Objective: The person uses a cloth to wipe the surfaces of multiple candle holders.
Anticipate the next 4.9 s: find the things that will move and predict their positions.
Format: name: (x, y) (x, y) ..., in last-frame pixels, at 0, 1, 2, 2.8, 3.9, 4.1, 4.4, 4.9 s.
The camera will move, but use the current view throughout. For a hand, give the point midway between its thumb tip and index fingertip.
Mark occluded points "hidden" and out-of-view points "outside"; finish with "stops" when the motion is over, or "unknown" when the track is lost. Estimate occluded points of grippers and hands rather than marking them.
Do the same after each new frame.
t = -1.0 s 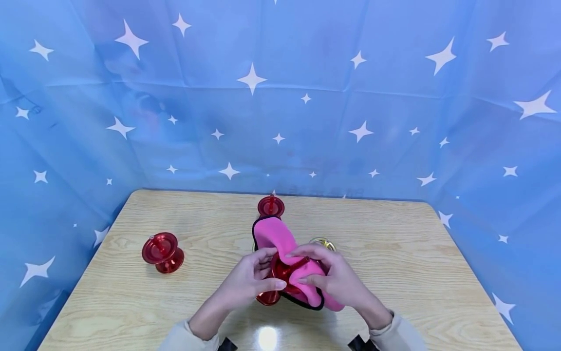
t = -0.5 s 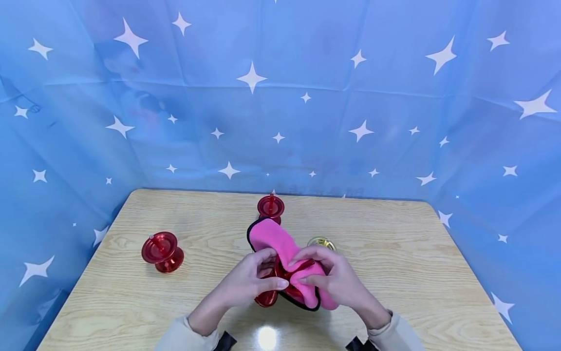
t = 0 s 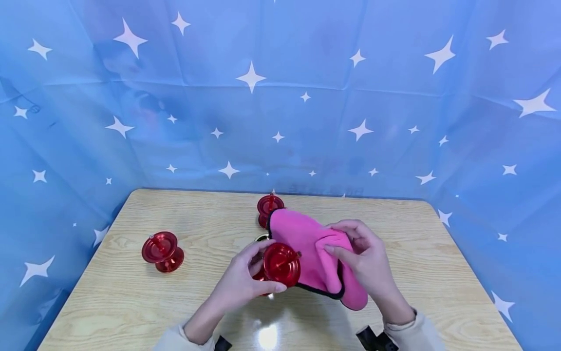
pink cloth with black trim: (316, 254) (302, 270) (304, 275) (297, 256) (304, 273) (287, 245) (304, 276) (303, 286)
red metal candle holder: (279, 266) (283, 271) (283, 263) (287, 273) (282, 258) (289, 276) (280, 256) (281, 251)
left hand: (289, 262) (295, 266) (289, 255) (296, 264) (292, 254) (295, 268) (288, 255) (286, 244)
right hand: (334, 240) (305, 271) (305, 264) (308, 264) (305, 262) (309, 261) (305, 258) (305, 258)

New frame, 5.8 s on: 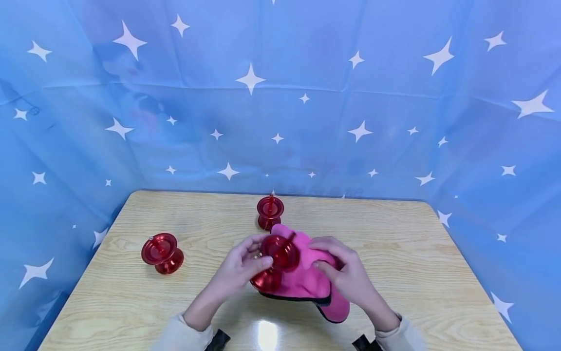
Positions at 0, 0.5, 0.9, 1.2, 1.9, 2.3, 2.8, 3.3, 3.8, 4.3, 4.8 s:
pink cloth with black trim: (307, 274) (300, 273) (303, 274) (306, 271) (306, 279) (303, 257) (304, 278) (305, 279) (302, 278) (307, 278) (305, 274)
red metal candle holder: (276, 259) (276, 249) (282, 244) (285, 246) (293, 248) (286, 248) (288, 249) (291, 248) (284, 253) stops
left hand: (279, 248) (276, 231) (294, 246) (292, 249) (293, 253) (293, 255) (291, 257) (288, 256) (297, 258) (289, 260) (287, 259)

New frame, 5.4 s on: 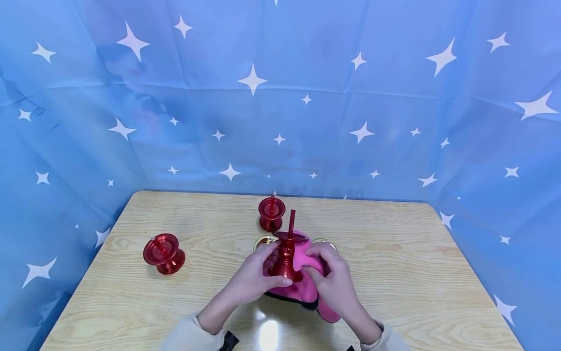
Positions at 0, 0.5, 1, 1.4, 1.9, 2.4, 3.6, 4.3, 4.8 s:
pink cloth with black trim: (305, 276) (307, 269) (303, 267) (310, 253) (380, 221) (378, 243) (380, 253) (380, 256) (382, 243)
red metal candle holder: (287, 255) (289, 260) (284, 262) (260, 242) (230, 242) (220, 252) stops
left hand: (295, 260) (289, 251) (286, 243) (262, 234) (233, 237) (223, 248) (155, 233) (163, 248) (156, 240)
right hand: (312, 262) (317, 264) (315, 268) (339, 245) (413, 208) (405, 228) (404, 236) (403, 238) (410, 230)

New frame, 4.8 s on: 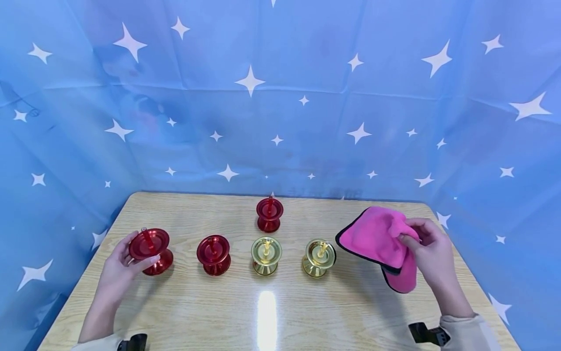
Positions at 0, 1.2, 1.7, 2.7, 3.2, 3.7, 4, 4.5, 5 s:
pink cloth with black trim: (380, 243) (300, 253) (298, 257) (293, 253) (295, 260) (305, 253) (298, 257) (289, 256) (298, 254)
red metal candle holder: (152, 251) (271, 268) (275, 271) (280, 270) (279, 271) (277, 264) (278, 265) (276, 270) (278, 265)
left hand: (153, 242) (280, 258) (287, 261) (296, 268) (295, 266) (287, 259) stops
right hand: (407, 230) (314, 258) (305, 258) (296, 271) (299, 268) (320, 250) (301, 261) (296, 271) (309, 266)

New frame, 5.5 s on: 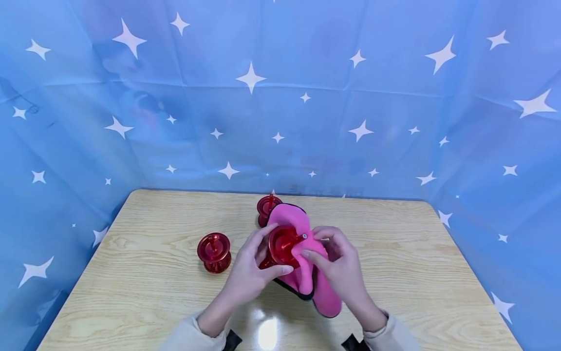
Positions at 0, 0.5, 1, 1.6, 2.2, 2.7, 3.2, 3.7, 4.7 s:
pink cloth with black trim: (305, 262) (299, 269) (304, 263) (302, 266) (298, 273) (299, 259) (299, 271) (281, 246) (287, 251)
red metal candle holder: (281, 249) (278, 250) (284, 264) (281, 257) (285, 244) (285, 261) (281, 248) (288, 275) (287, 274)
left hand: (292, 245) (290, 247) (294, 257) (286, 247) (288, 237) (290, 255) (287, 247) (294, 266) (291, 261)
right hand: (316, 246) (303, 260) (306, 256) (306, 256) (307, 249) (307, 253) (304, 253) (309, 259) (307, 256)

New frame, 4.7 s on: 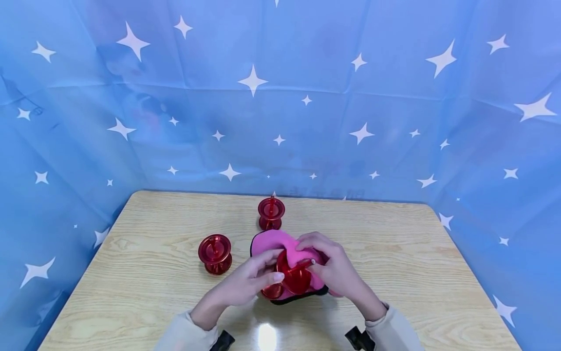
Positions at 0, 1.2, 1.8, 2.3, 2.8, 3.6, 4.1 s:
pink cloth with black trim: (288, 253) (299, 286) (290, 254) (301, 265) (302, 273) (305, 273) (304, 269)
red metal candle holder: (288, 276) (277, 252) (288, 273) (271, 242) (282, 249) (288, 245) (285, 244)
left hand: (292, 263) (287, 249) (295, 270) (274, 229) (289, 240) (293, 250) (290, 251)
right hand: (309, 258) (305, 257) (308, 257) (321, 251) (309, 250) (313, 248) (315, 252)

